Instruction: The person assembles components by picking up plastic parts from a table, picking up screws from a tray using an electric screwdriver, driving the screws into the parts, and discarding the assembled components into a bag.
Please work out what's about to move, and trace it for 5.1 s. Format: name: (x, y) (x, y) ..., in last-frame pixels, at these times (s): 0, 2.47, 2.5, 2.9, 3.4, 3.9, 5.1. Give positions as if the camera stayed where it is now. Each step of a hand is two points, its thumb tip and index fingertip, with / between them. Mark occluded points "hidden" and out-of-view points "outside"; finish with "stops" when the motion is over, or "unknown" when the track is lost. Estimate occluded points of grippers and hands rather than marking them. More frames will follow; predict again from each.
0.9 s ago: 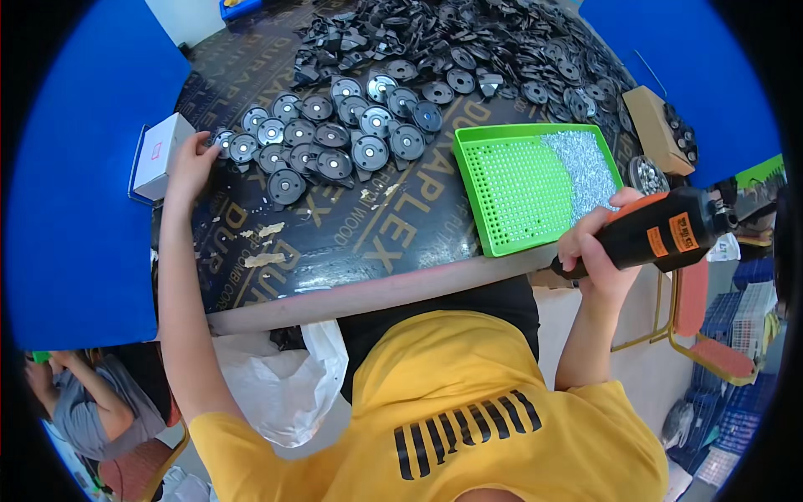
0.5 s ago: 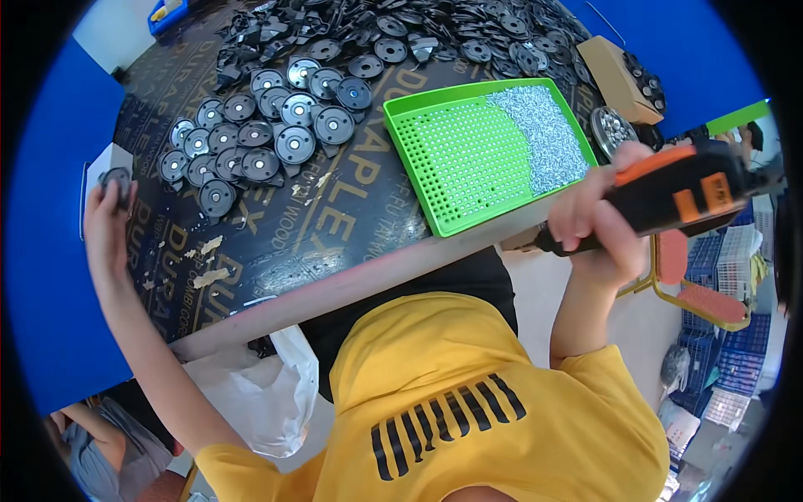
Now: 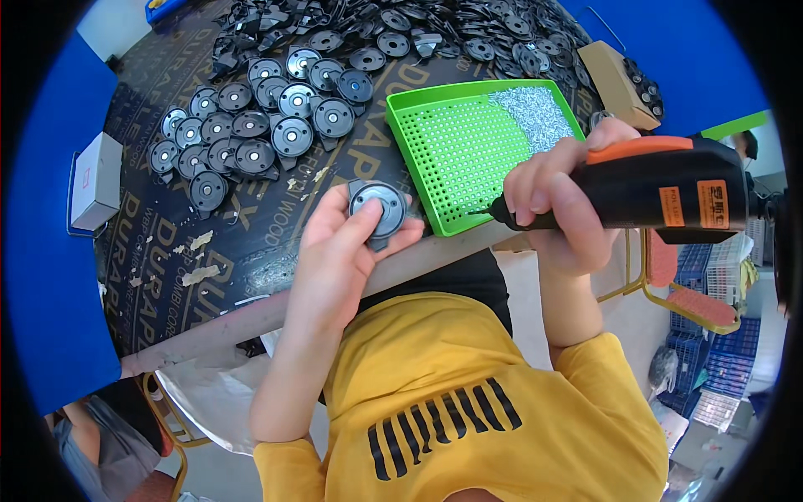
black and orange electric screwdriver: (634, 186) (558, 93) (557, 91) (551, 86) (495, 36) (456, 21) (613, 175)
round black plastic part with metal disc: (378, 210) (386, 204) (386, 204) (387, 204) (388, 203) (390, 200) (380, 192)
left hand: (371, 198)/(379, 190) (388, 203)/(389, 177) (388, 203)/(389, 177) (388, 201)/(391, 177) (392, 200)/(394, 181) (395, 200)/(397, 187) (357, 186)/(378, 165)
right hand: (565, 188)/(596, 129) (421, 116)/(437, 20) (421, 115)/(439, 19) (406, 118)/(420, 4) (374, 116)/(377, 26) (349, 110)/(349, 37) (539, 176)/(572, 120)

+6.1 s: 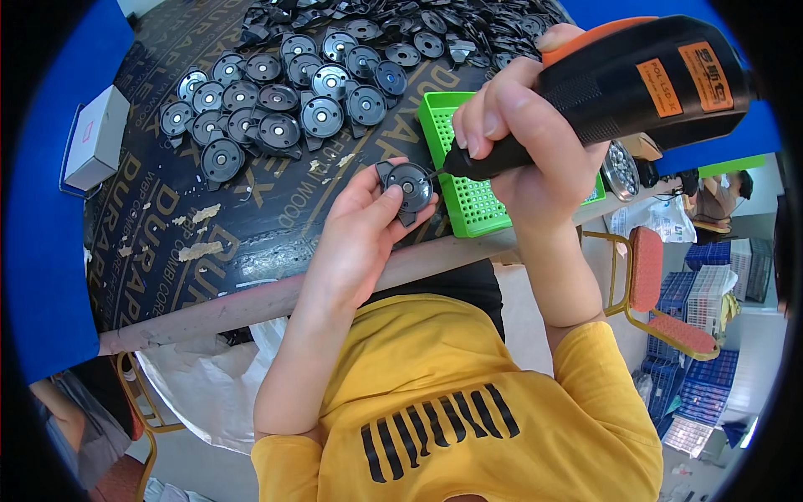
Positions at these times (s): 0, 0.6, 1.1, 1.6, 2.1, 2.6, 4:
black and orange electric screwdriver: hidden (598, 97) (590, 98) (654, 195) (641, 193) (639, 189) (600, 117)

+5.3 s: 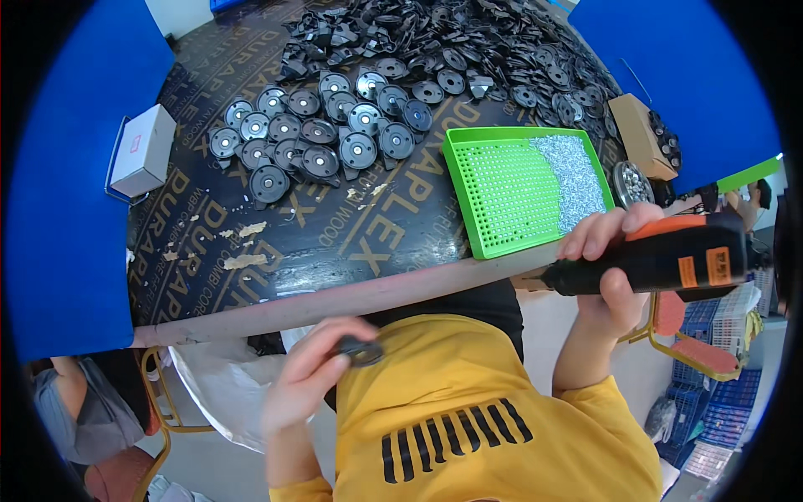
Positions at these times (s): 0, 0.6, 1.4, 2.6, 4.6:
black and orange electric screwdriver: (650, 256) (644, 234) (688, 221) (661, 217) (574, 149)
round black plastic part with metal disc: (225, 143) (225, 143) (321, 211) (412, 222) (427, 227)
left hand: (348, 360)/(367, 334) (192, 217)/(207, 227) (331, 215)/(336, 201) (419, 222)/(421, 209) (429, 226)/(428, 222)
right hand: (606, 275)/(635, 212) (594, 235)/(618, 204) (668, 213)/(687, 158) (622, 209)/(650, 158) (502, 156)/(516, 68)

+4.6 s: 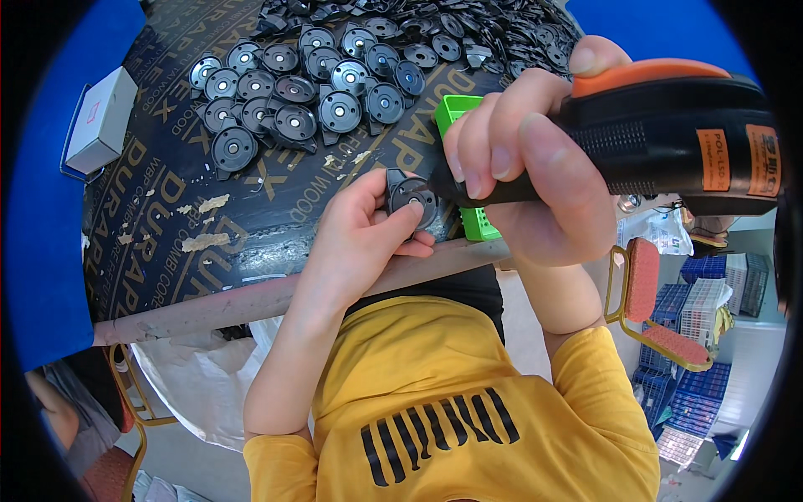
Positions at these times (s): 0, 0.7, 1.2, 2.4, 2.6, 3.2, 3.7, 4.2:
black and orange electric screwdriver: (634, 138) (601, 111) (597, 112) (649, 201) (651, 203) (677, 207) (636, 142) (630, 141)
round black plastic part with metal disc: (413, 203) (410, 204) (406, 202) (392, 190) (393, 189) (400, 189) stops
left hand: (421, 203)/(418, 198) (419, 204)/(418, 202) (416, 203)/(413, 199) (373, 169)/(402, 167) (374, 169)/(403, 166) (380, 170)/(407, 166) unknown
right hand: (548, 130)/(577, 35) (473, 127)/(510, 36) (457, 130)/(495, 46) (600, 188)/(628, 152) (601, 188)/(629, 152) (648, 193)/(677, 124) (579, 125)/(603, 47) (539, 123)/(583, 63)

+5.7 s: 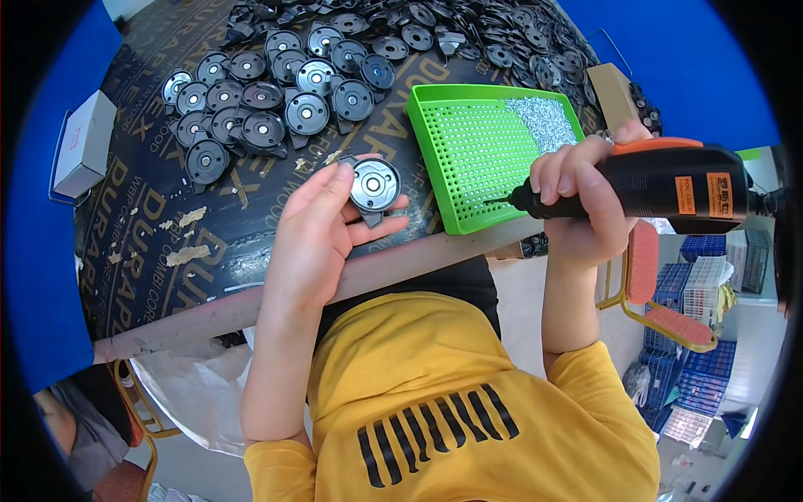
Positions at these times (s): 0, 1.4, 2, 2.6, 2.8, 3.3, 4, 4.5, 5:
black and orange electric screwdriver: (642, 186) (663, 179) (601, 146) (594, 158) (587, 151) (570, 140) (671, 234) (643, 217) (637, 210)
round black plastic part with metal disc: (374, 184) (375, 187) (376, 186) (374, 186) (372, 184) (369, 185) (341, 296) hidden hidden
left hand: (345, 164)/(380, 165) (342, 164)/(377, 161) (345, 169)/(382, 164) (347, 168)/(383, 169) (349, 169)/(381, 167) (356, 176)/(381, 167) (323, 299)/(343, 269) (213, 374)/(208, 356) (171, 94)/(171, 86)
right hand: (578, 168)/(620, 123) (626, 164)/(656, 73) (486, 150)/(528, 40) (500, 193)/(552, 63) (493, 182)/(550, 72) (441, 150)/(495, 77) (652, 270)/(670, 165) (593, 211)/(623, 169) (579, 211)/(605, 171)

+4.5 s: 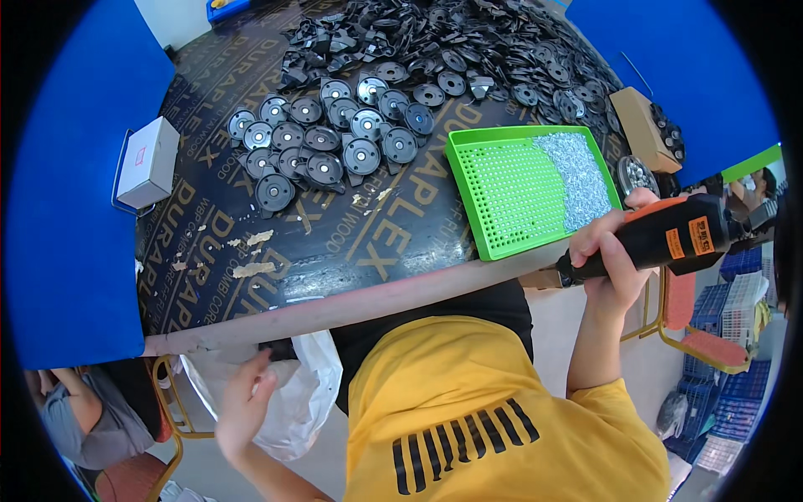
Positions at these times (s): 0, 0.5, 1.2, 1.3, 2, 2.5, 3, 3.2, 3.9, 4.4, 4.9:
black and orange electric screwdriver: (650, 238) (645, 233) (659, 218) (647, 213) (639, 214) (639, 216) (645, 212) (657, 201) (578, 151) (563, 157) (565, 159)
round black plastic part with metal disc: (242, 123) (243, 122) (398, 224) (417, 226) (421, 230) (421, 231) (424, 231) stops
left hand: (262, 375)/(258, 358) (236, 126)/(235, 118) (391, 219)/(393, 204) (415, 221)/(417, 210) (424, 229)/(429, 214) (424, 229)/(430, 214) (426, 229)/(433, 214) (430, 231)/(434, 216) (434, 229)/(437, 220) (434, 230)/(435, 232) (433, 229)/(433, 231)
right hand: (604, 236)/(631, 196) (593, 237)/(615, 200) (603, 211)/(643, 164) (581, 208)/(622, 164) (571, 209)/(607, 165) (567, 209)/(606, 168) (591, 210)/(621, 161) (614, 201)/(637, 130) (480, 167)/(495, 81) (459, 171)/(478, 99) (458, 172)/(488, 97)

